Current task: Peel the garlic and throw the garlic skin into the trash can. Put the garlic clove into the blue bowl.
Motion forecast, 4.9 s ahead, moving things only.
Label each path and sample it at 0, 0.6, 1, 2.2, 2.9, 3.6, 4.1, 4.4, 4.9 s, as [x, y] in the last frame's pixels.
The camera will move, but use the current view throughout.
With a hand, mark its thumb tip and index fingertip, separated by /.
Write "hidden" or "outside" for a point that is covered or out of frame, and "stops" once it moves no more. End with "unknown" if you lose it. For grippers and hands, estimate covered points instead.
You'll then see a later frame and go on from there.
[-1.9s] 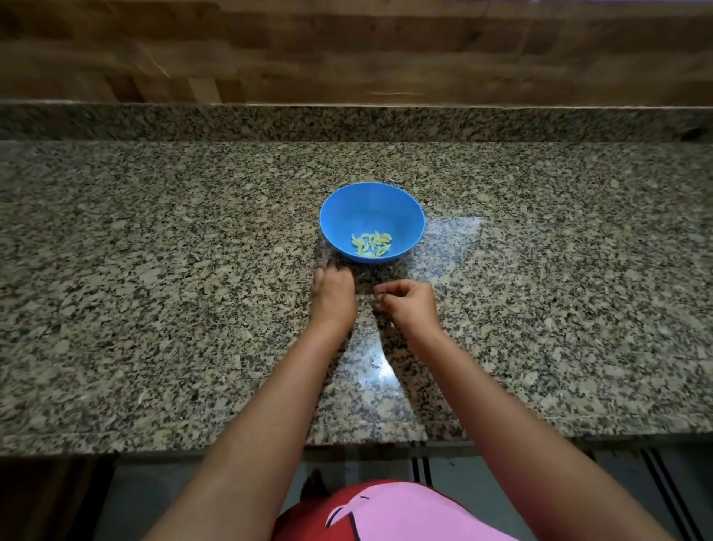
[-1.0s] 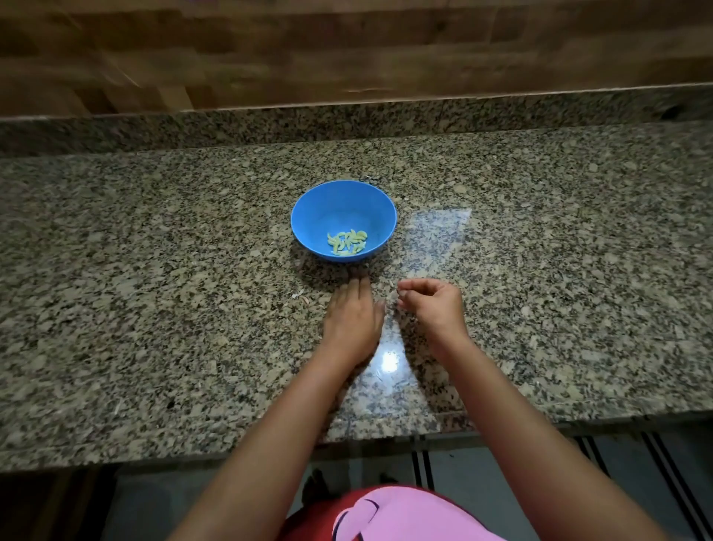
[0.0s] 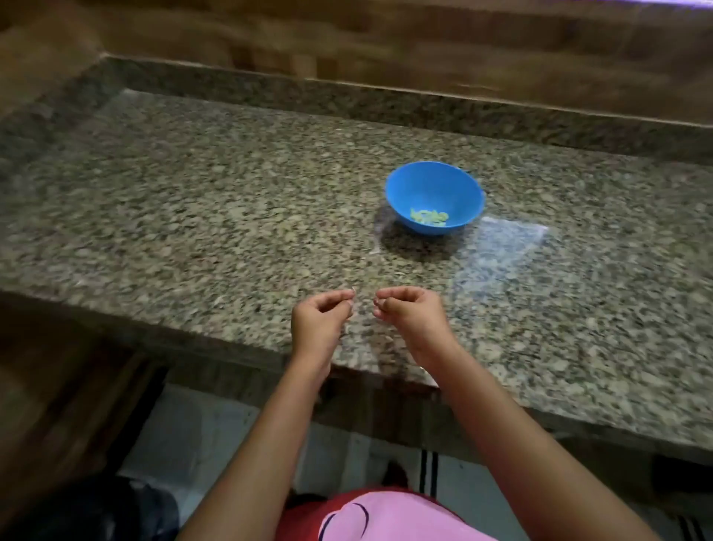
garlic clove: hidden hidden hidden hidden hidden [443, 212] [413, 252] [412, 265] [412, 260]
pinch of garlic skins: [353, 294] outside outside hidden hidden hidden hidden hidden hidden
left hand: [348, 303]/[353, 293] outside outside outside [414, 243]/[422, 242] [387, 240]/[394, 235] [382, 256]/[384, 244] [390, 252]/[392, 255] [412, 265]/[413, 258]
right hand: [378, 306]/[376, 300] outside outside outside [462, 267]/[463, 267] [445, 207]/[447, 212] [414, 247]/[414, 251] [412, 262]/[411, 264] [409, 267]/[403, 268]

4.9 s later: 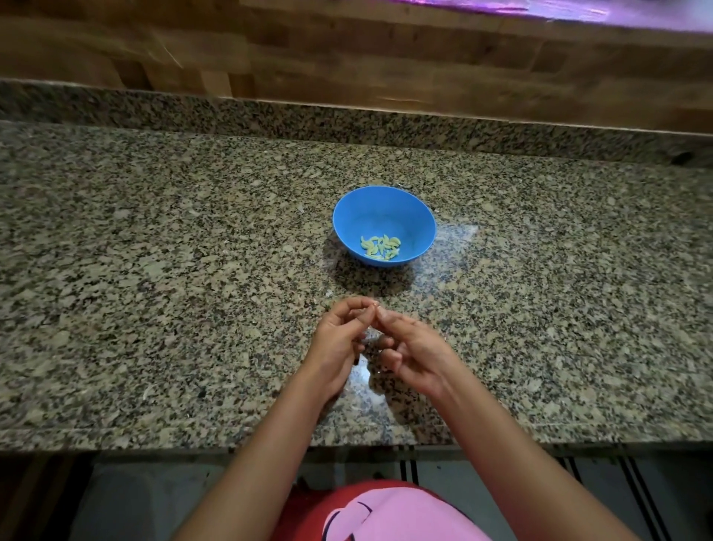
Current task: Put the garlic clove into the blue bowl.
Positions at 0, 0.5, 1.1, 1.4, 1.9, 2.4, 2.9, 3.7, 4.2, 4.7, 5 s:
garlic clove: [375, 306] [386, 314] [397, 324] [398, 327] [395, 313] [390, 311] [401, 317] [398, 313] [396, 311] [405, 311] [402, 305]
left hand: [375, 311]/[376, 305] [367, 318]/[370, 305] [390, 314]/[392, 323] [384, 320]/[390, 326] [386, 305]/[388, 314] [380, 301]/[382, 309] [395, 312]/[400, 316] [381, 307]/[381, 302] [395, 311]/[396, 310] [404, 308]/[404, 313] [401, 301]/[399, 304]
right hand: [373, 314]/[366, 316] [401, 322]/[400, 325] [403, 324]/[400, 330] [403, 332]/[398, 338] [396, 314]/[393, 323] [395, 312]/[396, 324] [401, 311]/[403, 319] [409, 319]/[404, 321] [401, 311]/[398, 314] [411, 313]/[407, 319] [405, 309]/[399, 309]

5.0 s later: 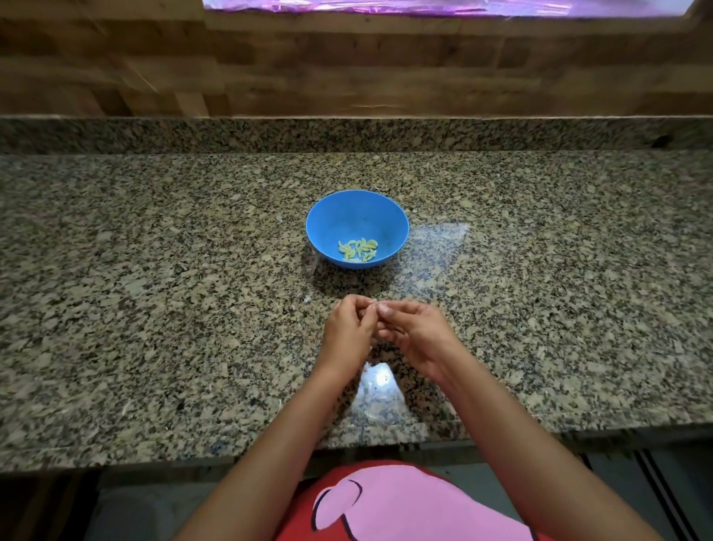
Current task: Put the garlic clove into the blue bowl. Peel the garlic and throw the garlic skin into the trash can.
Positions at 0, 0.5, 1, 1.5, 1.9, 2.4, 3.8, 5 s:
garlic clove: [375, 305] [394, 287] hidden hidden hidden hidden hidden hidden
left hand: [374, 300]/[373, 304] [347, 315]/[347, 320] [316, 319]/[320, 309] [318, 327]/[323, 304] [317, 323]/[329, 315] [287, 347]/[274, 346] outside [337, 298]/[340, 292]
right hand: [378, 309]/[372, 309] [397, 284]/[391, 283] [360, 321]/[359, 312] [352, 312]/[337, 292] [357, 341]/[353, 335] [312, 349]/[312, 357] outside [363, 311]/[361, 301]

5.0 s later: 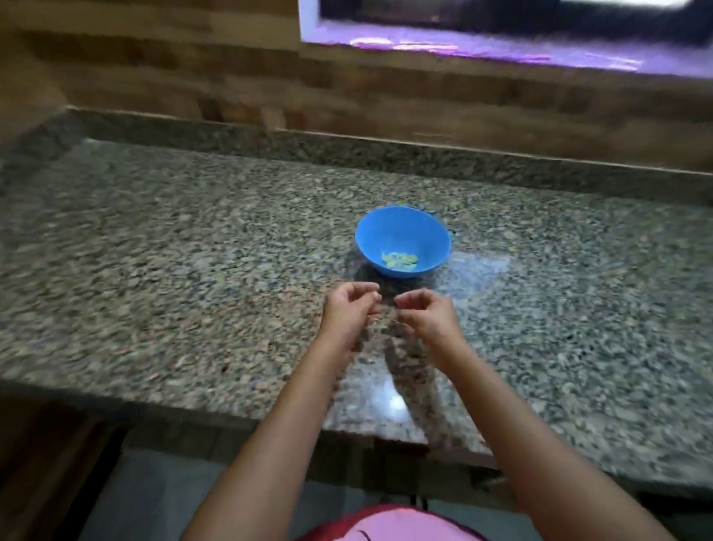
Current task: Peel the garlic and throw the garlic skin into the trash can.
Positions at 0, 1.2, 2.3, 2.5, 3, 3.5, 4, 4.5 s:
garlic clove: hidden [411, 280] [374, 322] [401, 321] [398, 319] [399, 313] [397, 315] [407, 312]
left hand: [374, 298]/[379, 292] [383, 289]/[385, 289] [369, 317]/[366, 315] [369, 314]/[368, 306] [396, 317]/[395, 316] [396, 315]/[396, 317] [393, 312]/[398, 314] [403, 312]/[409, 317]
right hand: [395, 316]/[395, 305] [416, 278]/[416, 279] [376, 321]/[372, 318] [399, 317]/[400, 322] [398, 320]/[395, 322] [404, 312]/[405, 319] [407, 320]/[414, 320] [408, 307]/[404, 305]

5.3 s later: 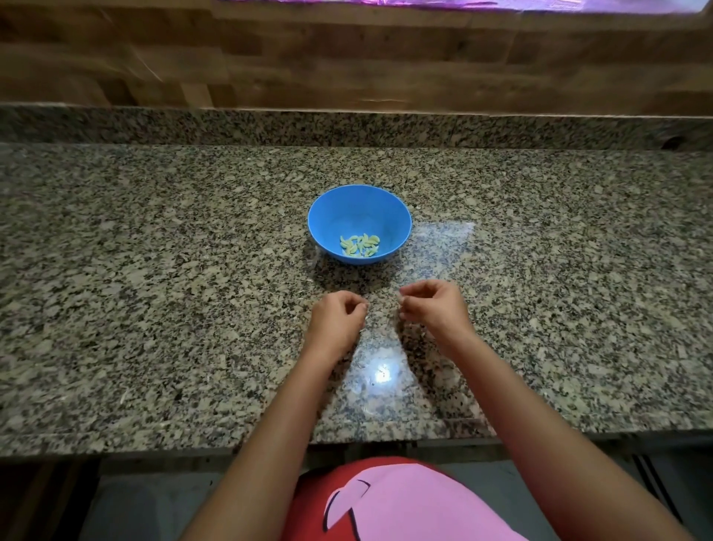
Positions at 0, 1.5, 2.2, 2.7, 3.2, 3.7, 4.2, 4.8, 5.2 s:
handful of garlic skins: hidden [352, 348] [352, 348] [378, 371] [367, 392] [333, 391] [316, 392] [341, 409] [322, 443]
left hand: [363, 300]/[365, 299] [365, 347]/[356, 296] [334, 314]/[343, 298] [308, 344]/[329, 329] [333, 357]/[366, 342] [301, 361]/[327, 344] [283, 363]/[306, 346] [305, 378]/[329, 356] [282, 414]/[303, 385]
right hand: [403, 301]/[401, 296] [398, 302]/[391, 289] [348, 369]/[393, 307] [380, 389]/[369, 369] [373, 379]/[349, 371] [361, 382]/[363, 326] [368, 377]/[349, 362] [366, 343]/[345, 332] [352, 405]/[322, 386]

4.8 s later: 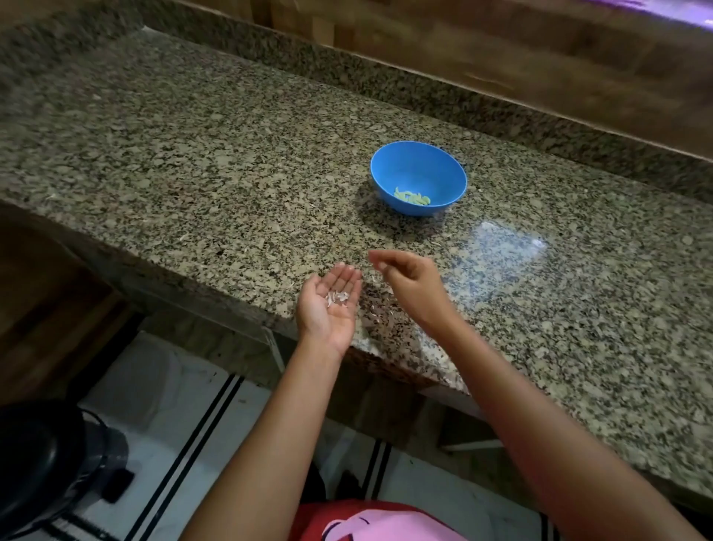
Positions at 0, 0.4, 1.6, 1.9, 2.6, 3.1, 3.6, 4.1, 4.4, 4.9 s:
handful of garlic skins: [336, 298] [312, 312] [330, 360] [324, 362] [275, 392] outside outside hidden hidden hidden
left hand: [319, 275]/[345, 267] [290, 292]/[315, 276] [291, 366]/[298, 333] [293, 368]/[293, 335] [245, 389]/[245, 356] outside outside outside outside outside
right hand: [379, 264]/[365, 251] [347, 306]/[330, 288] [350, 294]/[320, 287] [340, 306]/[309, 306] [272, 367]/[259, 374] outside outside outside outside outside

